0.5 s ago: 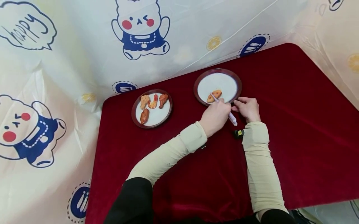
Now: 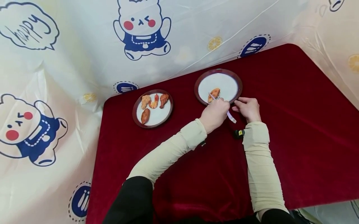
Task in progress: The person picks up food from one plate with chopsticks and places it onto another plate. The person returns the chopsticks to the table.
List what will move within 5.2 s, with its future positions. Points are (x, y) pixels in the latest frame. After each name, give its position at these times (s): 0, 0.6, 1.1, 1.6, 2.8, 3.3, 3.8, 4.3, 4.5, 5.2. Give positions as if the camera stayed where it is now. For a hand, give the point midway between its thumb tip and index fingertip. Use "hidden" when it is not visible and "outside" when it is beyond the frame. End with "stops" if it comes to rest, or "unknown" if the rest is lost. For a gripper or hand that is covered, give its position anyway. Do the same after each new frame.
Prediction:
lavender chopsticks: (223, 108) (183, 87) (181, 88) (187, 85) (204, 75) (196, 76) (192, 79) (194, 80) (196, 79) (188, 82)
golden chicken wing: (214, 95) (206, 90) (210, 88) (213, 87) (215, 87) (212, 87) (214, 88) (214, 87) (214, 87) (209, 89)
left hand: (220, 108) (185, 85) (181, 85) (188, 82) (205, 77) (197, 76) (193, 78) (195, 79) (197, 79) (189, 81)

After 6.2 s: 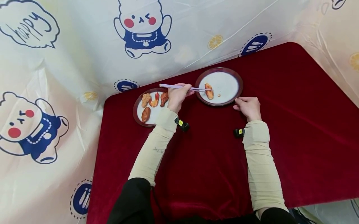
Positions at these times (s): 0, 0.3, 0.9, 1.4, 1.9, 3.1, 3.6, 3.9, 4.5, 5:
lavender chopsticks: (185, 88) (187, 87) (184, 89) (183, 94) (184, 97) (189, 95) (185, 100) (184, 101) stops
left hand: (186, 85) (187, 84) (183, 86) (182, 91) (182, 94) (187, 93) (182, 97) (181, 99) (180, 99) (177, 99)

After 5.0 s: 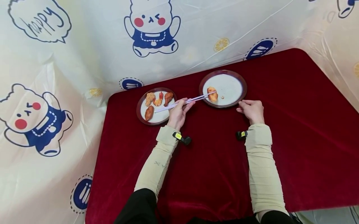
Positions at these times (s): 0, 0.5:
lavender chopsticks: (186, 101) (172, 105)
golden chicken wing: (213, 95) (199, 95)
left hand: (182, 99) (167, 103)

